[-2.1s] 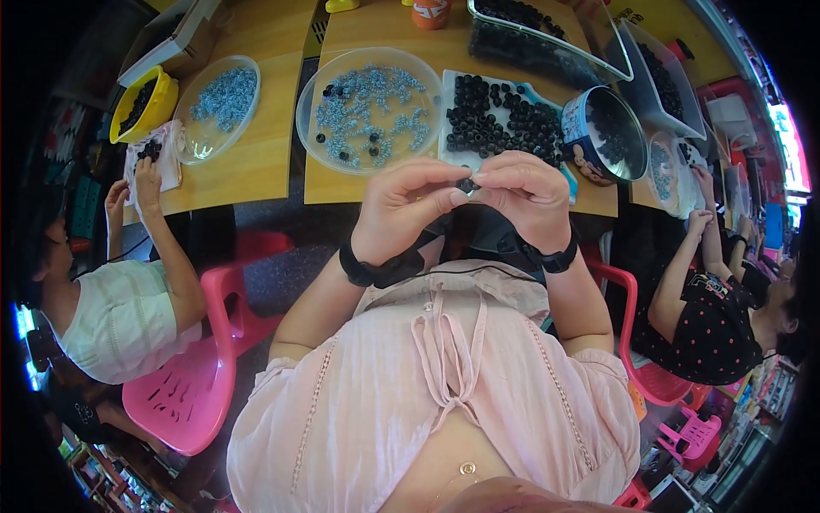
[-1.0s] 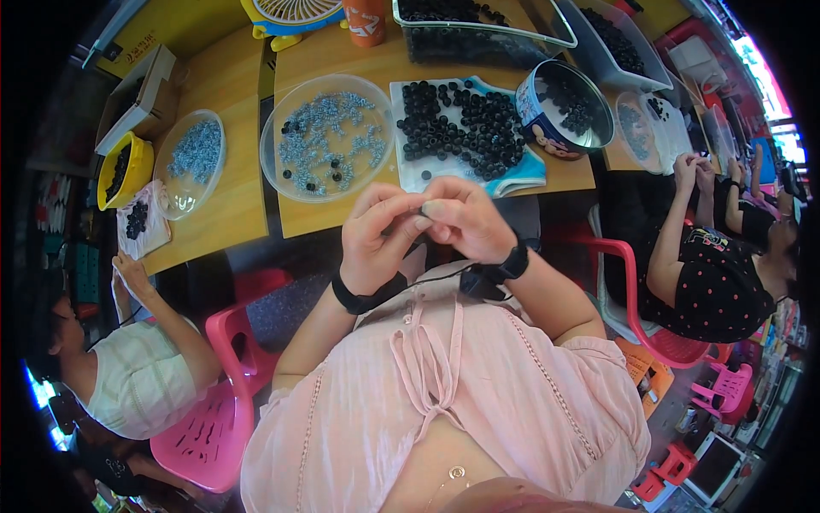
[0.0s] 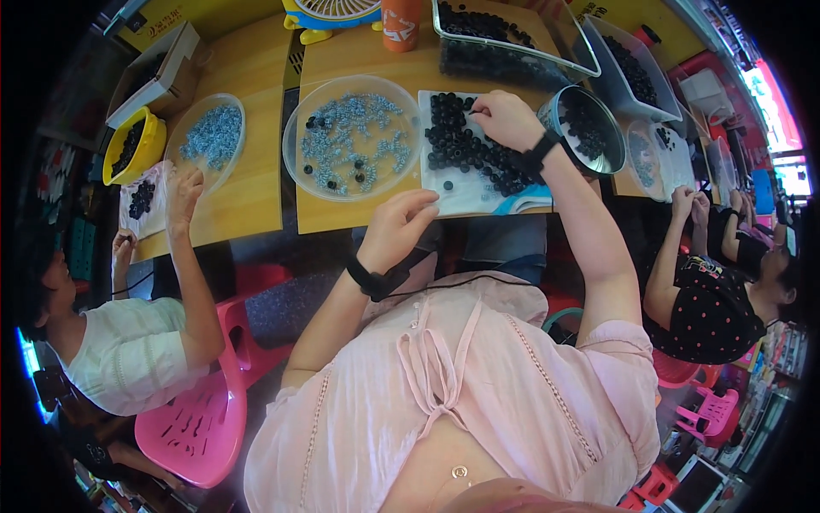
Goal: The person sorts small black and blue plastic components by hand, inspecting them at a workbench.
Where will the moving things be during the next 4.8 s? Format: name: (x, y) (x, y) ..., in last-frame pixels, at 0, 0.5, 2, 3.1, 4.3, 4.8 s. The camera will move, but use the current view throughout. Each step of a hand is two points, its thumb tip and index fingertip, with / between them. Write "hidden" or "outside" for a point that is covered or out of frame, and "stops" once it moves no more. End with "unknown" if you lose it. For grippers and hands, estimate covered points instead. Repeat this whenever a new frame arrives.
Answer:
small black plastic cap: hidden (439, 201) (424, 195) (407, 207) (417, 213) (422, 202)
left hand: (433, 211)/(433, 197) (436, 209)/(439, 190) (418, 200)/(427, 187) (403, 212)/(408, 201) (409, 218)/(417, 207) (420, 211)/(424, 198)
right hand: (476, 120)/(476, 114) (455, 194)/(441, 199) (464, 182)/(460, 176) (399, 125)/(401, 124) (462, 192)/(457, 184) (458, 186)/(449, 178)

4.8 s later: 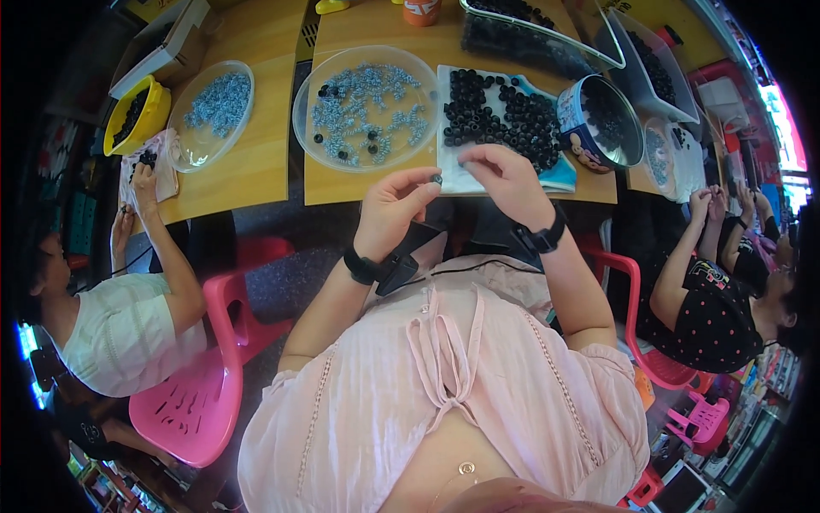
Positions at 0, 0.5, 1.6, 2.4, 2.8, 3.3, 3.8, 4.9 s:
small black plastic cap: (436, 178) (453, 180) (469, 178) (458, 187) hidden hidden hidden hidden
left hand: (434, 188)/(438, 174) (448, 189)/(451, 170) (462, 191)/(465, 170) (452, 198)/(458, 178) (462, 191)/(467, 170) (457, 198)/(460, 189) (458, 199)/(461, 189) (455, 183)/(456, 175)
right hand: (474, 165)/(466, 156) (467, 177)/(460, 172) (484, 178)/(474, 172) (471, 182)/(455, 190) (503, 167)/(488, 169) (571, 150)/(566, 140) (554, 134)/(554, 130) (493, 132)/(493, 125)

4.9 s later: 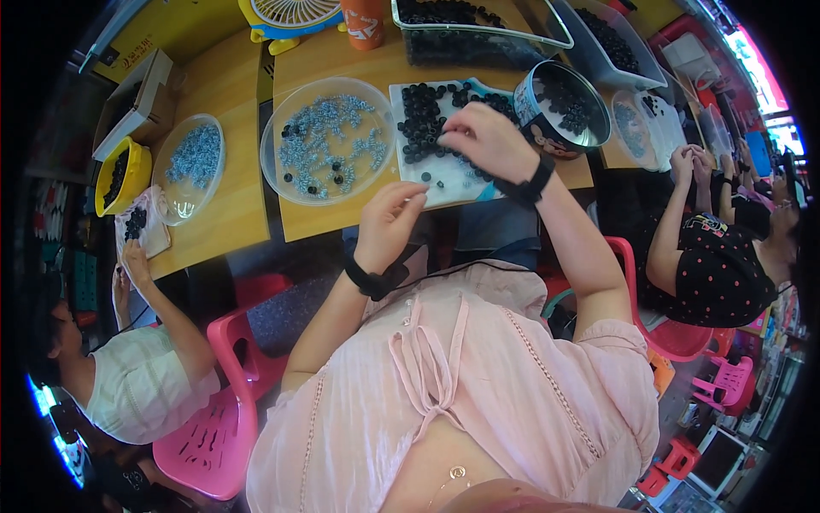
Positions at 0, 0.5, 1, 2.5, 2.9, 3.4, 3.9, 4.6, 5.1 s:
small black plastic cap: hidden (428, 206) (425, 204) (350, 171) (342, 180) (380, 188) (409, 191) (418, 190) (423, 212)
left hand: (422, 198)/(423, 190) (422, 207)/(432, 198) (418, 206)/(427, 197) (338, 176)/(351, 160) (330, 187)/(341, 169) (368, 192)/(382, 180) (397, 194)/(408, 179) (418, 204)/(420, 178) (425, 225)/(428, 202)
right hand: (452, 140)/(452, 133) (471, 172)/(466, 166) (481, 150)/(477, 148) (416, 162)/(410, 155) (374, 214)/(369, 209) (454, 174)/(445, 169) (440, 194)/(433, 185) (434, 195)/(427, 183) (432, 207)/(419, 208)

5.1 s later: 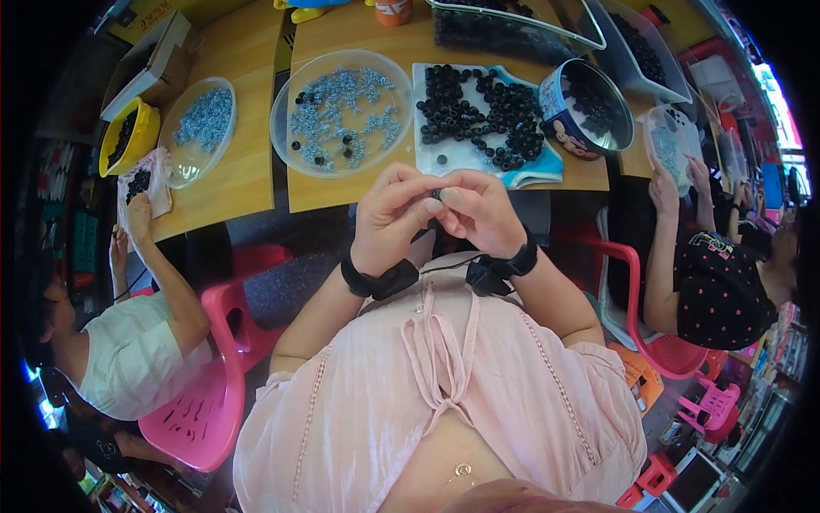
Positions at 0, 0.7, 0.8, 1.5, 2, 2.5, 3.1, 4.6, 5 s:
small black plastic cap: (442, 159) (442, 159) (442, 159) (445, 161) (452, 174) (436, 194) (429, 187) (421, 185) (413, 187)
left hand: (437, 208)/(444, 184) (408, 174)/(412, 157) (411, 176)/(416, 162) (440, 169)/(444, 154) (445, 177)/(451, 170) (430, 196)/(439, 192) (423, 190)/(434, 181) (415, 191)/(425, 180) (409, 190)/(418, 181)
right hand: (447, 190)/(433, 189) (543, 102)/(543, 93) (496, 112)/(493, 103) (486, 135)/(484, 125) (461, 172)/(460, 162) (447, 197)/(444, 189) (466, 166)/(459, 157) (470, 104)/(467, 97) (440, 107)/(441, 101)

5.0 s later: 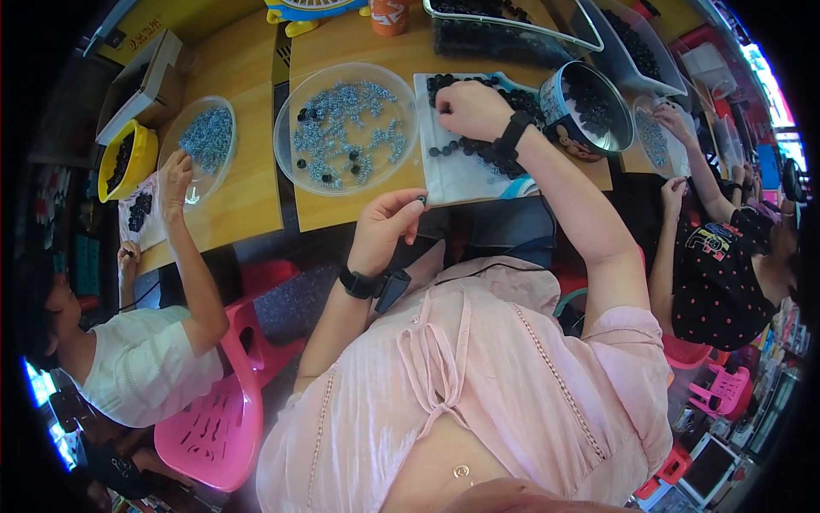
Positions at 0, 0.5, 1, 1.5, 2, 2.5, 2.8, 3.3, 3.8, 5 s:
small black plastic cap: (422, 200) (415, 199) (412, 183) (415, 183) (412, 185) (410, 191) (421, 194) (426, 193) (432, 195) (432, 175)
left hand: (417, 204)/(425, 194) (410, 207)/(416, 194) (411, 192)/(412, 178) (413, 192)/(414, 177) (413, 194)/(414, 179) (411, 201)/(413, 183) (420, 203)/(423, 186) (425, 202)/(428, 186) (429, 202)/(432, 186) (430, 184)/(431, 165)
right hand: (442, 117)/(442, 110) (417, 115)/(418, 107) (495, 78)/(485, 70) (456, 78)/(448, 69) (483, 109)/(478, 108) (511, 126)/(505, 119) (494, 122)/(485, 108) (509, 112)/(505, 101) (490, 141)/(486, 139) (479, 123)/(477, 116)

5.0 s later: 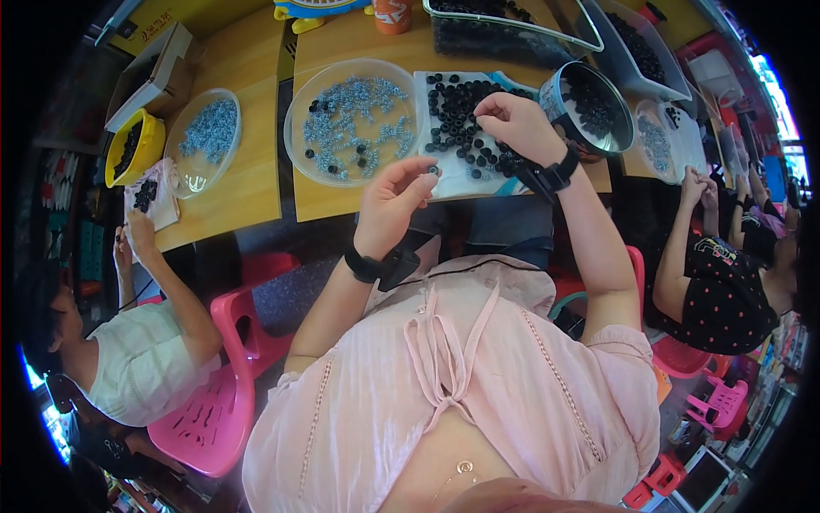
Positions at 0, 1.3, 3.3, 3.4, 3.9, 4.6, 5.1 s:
small black plastic cap: (433, 171) (437, 202) hidden hidden hidden hidden hidden
left hand: (430, 179)/(432, 161) (436, 209)/(440, 186) (426, 205)/(428, 196) (424, 212)/(428, 200) (427, 221)/(431, 206) (423, 219)/(428, 205) (422, 212)/(427, 200)
right hand: (482, 121)/(480, 115) (446, 198)/(436, 203) (553, 2)/(552, 0) (536, 5)/(536, 3) (485, 2)/outside (519, 37)/(532, 40) (496, 26)/(486, 22)

